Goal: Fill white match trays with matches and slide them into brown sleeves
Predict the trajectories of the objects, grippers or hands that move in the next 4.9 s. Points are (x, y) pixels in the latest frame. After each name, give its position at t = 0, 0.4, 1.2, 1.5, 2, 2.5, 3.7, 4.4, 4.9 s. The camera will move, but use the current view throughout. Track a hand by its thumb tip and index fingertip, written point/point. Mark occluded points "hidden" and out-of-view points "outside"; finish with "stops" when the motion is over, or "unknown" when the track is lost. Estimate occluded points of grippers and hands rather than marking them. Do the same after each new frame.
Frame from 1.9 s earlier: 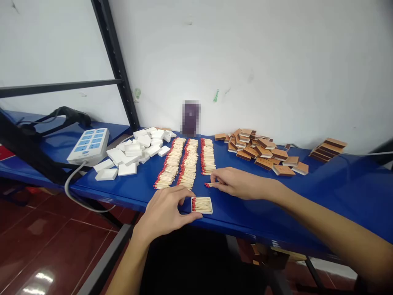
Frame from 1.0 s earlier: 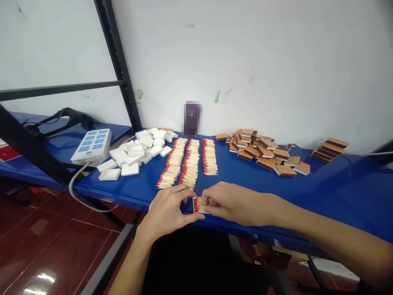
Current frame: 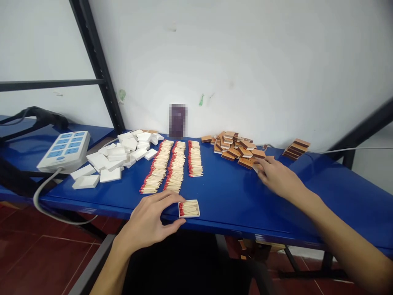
white match tray: (189, 209) (190, 204) (188, 201) (188, 203) (184, 204) (183, 205) (215, 187) hidden hidden
brown matchbox sleeve: (260, 166) (217, 206) (203, 199) (201, 202) (191, 204) (192, 206) (225, 188) (305, 141) (302, 141)
left hand: (182, 216)/(185, 203) (181, 212)/(187, 206) (180, 211)/(185, 206) (180, 212)/(184, 209) (182, 213)/(185, 194) (180, 214)/(183, 209) (181, 220)/(181, 209) (182, 224)/(179, 207) (185, 223)/(182, 207)
right hand: (260, 168)/(256, 164) (222, 214)/(208, 208) (206, 208)/(202, 196) (205, 210)/(201, 198) (194, 216)/(187, 203) (196, 217)/(190, 205) (225, 197)/(220, 187) (300, 144)/(303, 146) (300, 142)/(302, 139)

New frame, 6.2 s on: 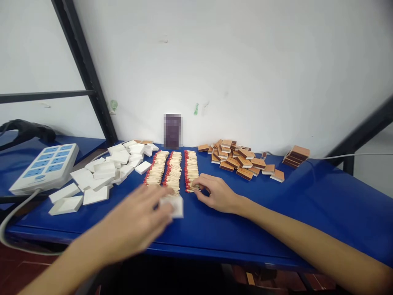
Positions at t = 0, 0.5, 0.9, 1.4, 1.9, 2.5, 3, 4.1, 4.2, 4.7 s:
white match tray: (173, 206) (193, 230) (195, 230) (196, 233) (200, 242) (201, 247) (203, 291) (196, 236) stops
left hand: (165, 211)/(169, 208) (186, 240)/(193, 226) (183, 247)/(186, 224) (186, 246)/(188, 227) (190, 256)/(191, 232) (192, 262)/(194, 235) outside/(201, 267) (188, 249)/(189, 227) stops
right hand: (198, 189)/(194, 188) (197, 193)/(195, 192) (196, 191)/(191, 182) (197, 191)/(193, 187) (200, 184)/(198, 186) (197, 191)/(196, 191) (198, 192)/(197, 194) (200, 195)/(197, 197) (201, 197)/(200, 200) (199, 198)/(201, 200)

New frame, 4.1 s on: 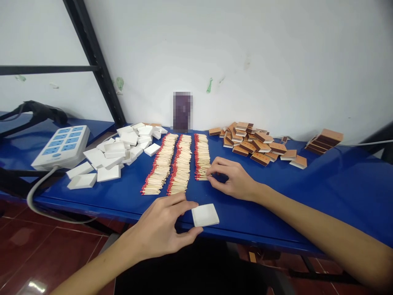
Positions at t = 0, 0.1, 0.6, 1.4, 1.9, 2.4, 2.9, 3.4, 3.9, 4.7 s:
right hand: (211, 177)/(208, 179) (211, 179)/(210, 181) (210, 180)/(211, 182) (209, 182)/(211, 185) (210, 181)/(212, 184) (210, 183)/(212, 186) (211, 186)/(212, 187) (210, 186)/(211, 188) (210, 179)/(213, 184) (208, 177)/(209, 181)

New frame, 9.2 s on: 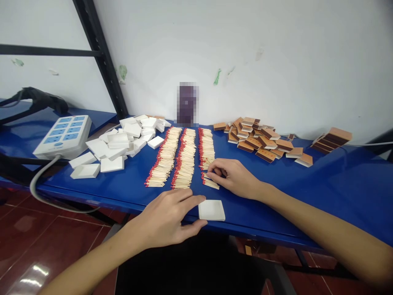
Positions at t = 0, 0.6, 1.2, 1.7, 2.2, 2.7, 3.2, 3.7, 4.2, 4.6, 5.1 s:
right hand: (207, 174)/(211, 178) (209, 176)/(212, 180) (211, 171)/(211, 174) (212, 170)/(208, 171) (211, 172)/(210, 174) (211, 168)/(211, 171) (210, 166)/(210, 169) (210, 167)/(210, 169) (210, 167)/(211, 169) (210, 169)/(212, 171) (212, 171)/(215, 174)

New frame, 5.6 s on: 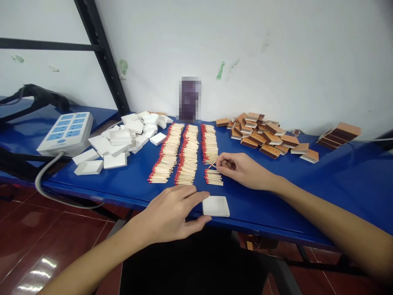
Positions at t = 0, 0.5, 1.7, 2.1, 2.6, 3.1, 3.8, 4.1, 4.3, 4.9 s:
right hand: (216, 168)/(219, 171) (216, 166)/(217, 170) (215, 165)/(211, 166) (214, 166)/(214, 168) (213, 167)/(215, 171) (213, 163)/(211, 166) (214, 165)/(214, 168) (214, 162)/(210, 164) stops

